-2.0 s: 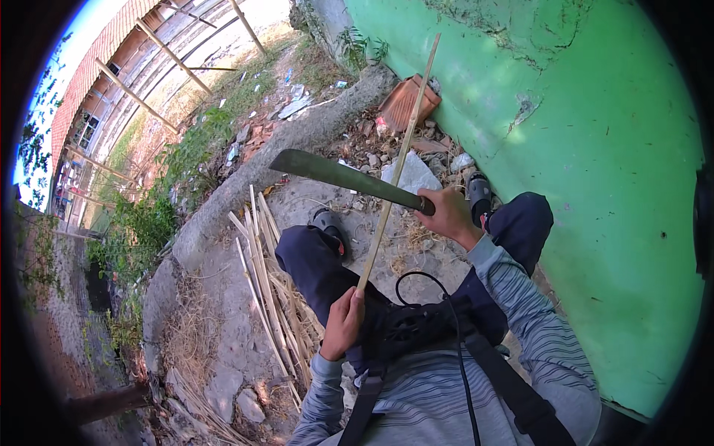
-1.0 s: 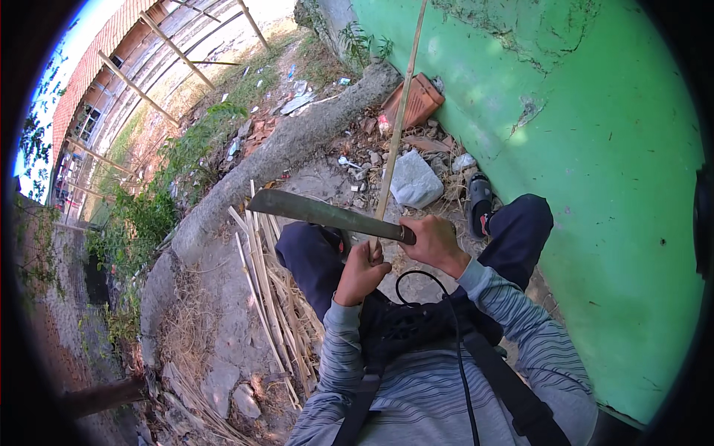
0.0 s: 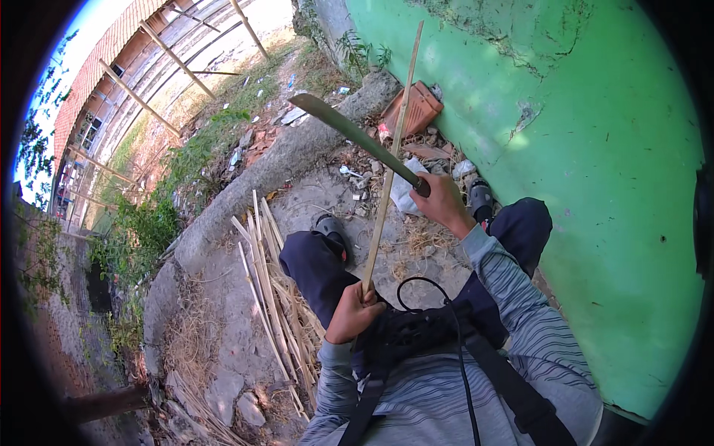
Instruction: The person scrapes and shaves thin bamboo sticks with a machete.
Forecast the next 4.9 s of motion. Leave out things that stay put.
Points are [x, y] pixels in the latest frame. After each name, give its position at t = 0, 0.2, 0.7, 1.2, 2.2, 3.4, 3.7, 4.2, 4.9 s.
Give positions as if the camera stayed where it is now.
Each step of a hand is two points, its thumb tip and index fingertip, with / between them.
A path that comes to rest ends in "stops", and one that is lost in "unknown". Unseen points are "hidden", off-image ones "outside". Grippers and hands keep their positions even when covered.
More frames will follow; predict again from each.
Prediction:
machete: [361, 138] [356, 155] [348, 143] [322, 239] [357, 136] [360, 131] [365, 136] [429, 206] [421, 244]
thin bamboo stick: [394, 156] [393, 166] [380, 171] [371, 140] [388, 162] [374, 189] [374, 190] [349, 221] [313, 224]
left hand: [385, 306]/[364, 301] [380, 314]/[360, 309] [373, 324]/[348, 327] [354, 272]/[356, 298] [362, 297]/[360, 319] [354, 320]/[352, 337] [352, 319]/[349, 336] [335, 320]/[346, 340] [322, 305]/[334, 311]
right hand: [411, 192]/[415, 184] [415, 195]/[418, 184] [408, 188]/[411, 176] [396, 251]/[398, 239] [411, 180]/[416, 172] [405, 171]/[410, 166] [411, 178]/[414, 168] [419, 216]/[424, 223] [409, 260]/[410, 263]

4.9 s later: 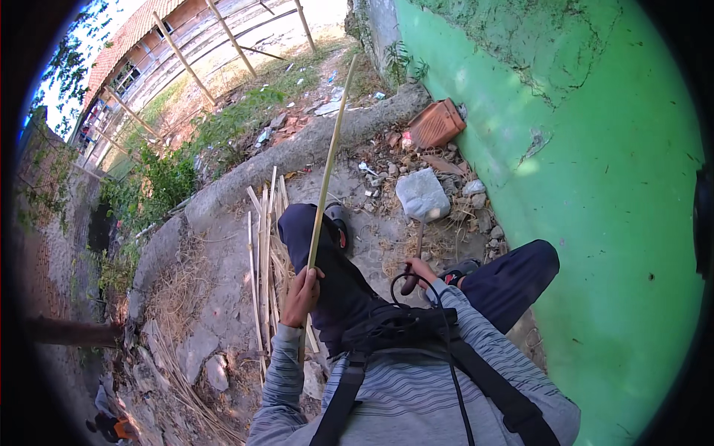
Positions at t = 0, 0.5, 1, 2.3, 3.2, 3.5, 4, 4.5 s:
machete: [418, 248] [415, 250] [419, 247] [432, 221] [380, 245] stops
thin bamboo stick: [324, 195] [352, 162] [401, 149] [417, 204] [417, 217] stops
left hand: [313, 269]/[322, 278] [325, 247]/[331, 259] [363, 227]/[371, 223] [388, 271]/[380, 279] [392, 281]/[381, 281] [392, 283]/[382, 284] [390, 285]/[380, 285] [389, 287]/[380, 284]
right hand: [404, 259]/[404, 262] [399, 262]/[398, 263] [407, 261]/[406, 264] [419, 225]/[416, 230] [404, 278]/[410, 274] [409, 274]/[414, 270] [408, 269]/[413, 267] [410, 265]/[415, 265]

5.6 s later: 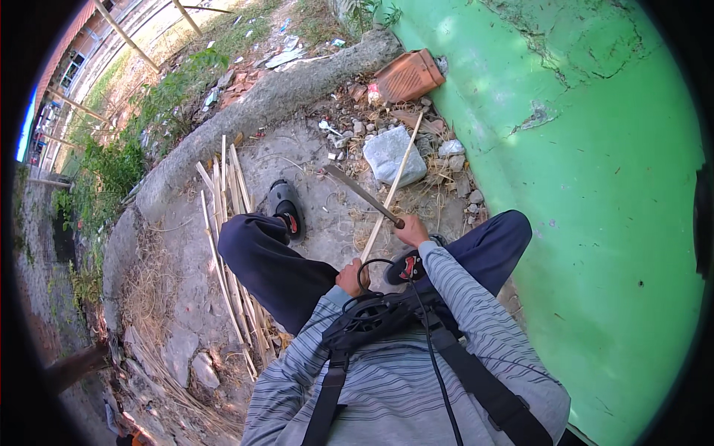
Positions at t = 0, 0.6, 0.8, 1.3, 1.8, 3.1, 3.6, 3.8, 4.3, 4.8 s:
machete: [365, 195] [377, 183] [357, 196] [361, 194] [365, 192] [347, 223] [346, 223] [332, 234] [338, 223] [334, 229]
thin bamboo stick: [392, 192] [395, 193] [386, 194] [382, 197] [376, 202] [378, 185] stops
left hand: [367, 266]/[357, 267] [364, 272]/[354, 272] [360, 275]/[350, 272] [345, 284]/[336, 280] [342, 290]/[333, 287] [355, 254]/[358, 263] [358, 253]/[359, 259] [357, 258]/[349, 258] stops
right hand: [393, 229]/[398, 228] [399, 221]/[406, 222] [387, 232]/[395, 232] [388, 231]/[394, 231] [395, 227]/[401, 227] [375, 254]/[373, 236] [378, 254]/[374, 235] [372, 264]/[363, 245] [374, 249]/[364, 234] [374, 255]/[363, 242]

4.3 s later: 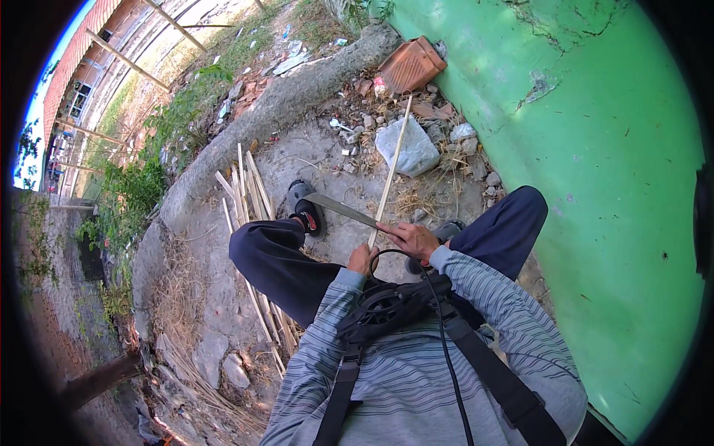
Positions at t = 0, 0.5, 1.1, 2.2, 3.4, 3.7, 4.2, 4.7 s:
machete: [353, 214] [349, 220] [348, 222] [377, 182] [360, 208] [373, 182] [363, 189] [363, 198]
right hand: [390, 238]/[379, 223] [391, 243]/[378, 230] [393, 240]/[379, 228] [407, 204]/[399, 190] [398, 227]/[386, 216] [401, 202]/[392, 191] [396, 210]/[386, 198] [400, 211]/[389, 200]

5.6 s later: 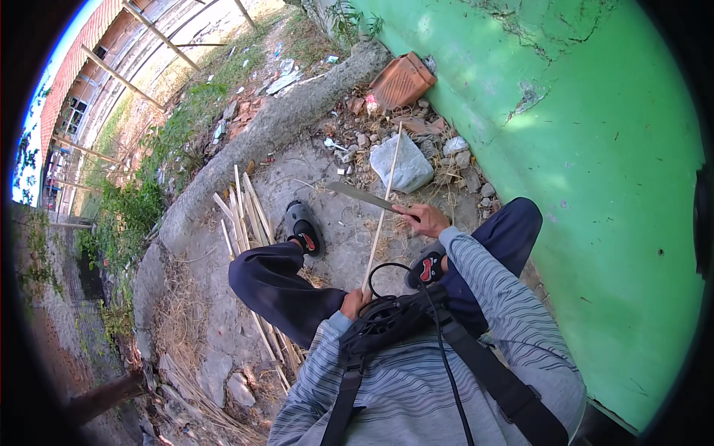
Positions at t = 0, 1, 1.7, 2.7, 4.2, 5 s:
machete: [374, 200] [368, 226] [377, 198] [364, 220] [398, 191] [356, 240]
thin bamboo stick: [384, 209] [383, 207] [384, 208] [384, 208] [367, 245] [376, 226]
left hand: [369, 292]/[366, 301] [368, 285]/[365, 294] [373, 288]/[366, 296] [370, 284]/[367, 295] [358, 293]/[363, 301] [368, 266]/[374, 273]
right hand: [406, 219]/[396, 208] [403, 243]/[392, 229] [411, 217]/[402, 207] [402, 229]/[390, 219] [417, 212]/[415, 200] [390, 261]/[395, 244]

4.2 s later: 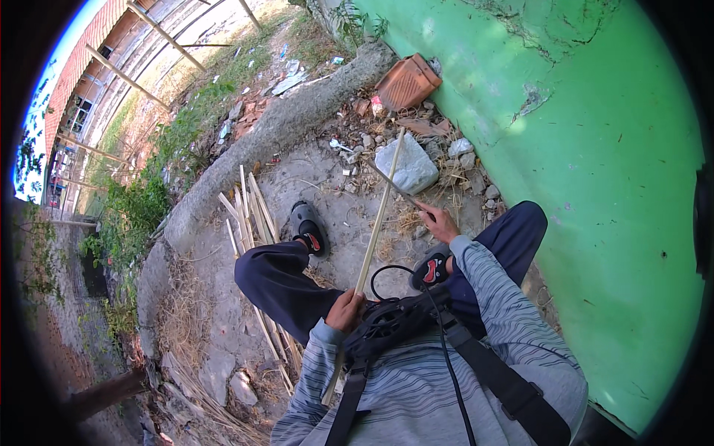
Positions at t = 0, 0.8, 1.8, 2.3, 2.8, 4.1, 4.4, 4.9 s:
machete: [402, 192] [360, 240] [375, 213] [368, 216] [368, 212] [374, 212] [364, 228] [377, 210]
thin bamboo stick: [370, 245] [380, 226] [385, 204] [384, 204] [384, 206] [373, 214] [381, 209] [382, 210]
left hand: [362, 293]/[367, 301] [371, 266]/[377, 274] [369, 286]/[362, 284] [368, 293]/[359, 283] [369, 293]/[357, 278] [373, 235]/[382, 243] [374, 251]/[368, 254] [371, 266]/[364, 270]
right hand: [421, 213]/[419, 200] [394, 261]/[399, 245] [412, 241]/[416, 240] [411, 243]/[413, 241] [409, 237]/[411, 234] [410, 241]/[413, 240] [409, 249]/[411, 248] [413, 240]/[416, 239]

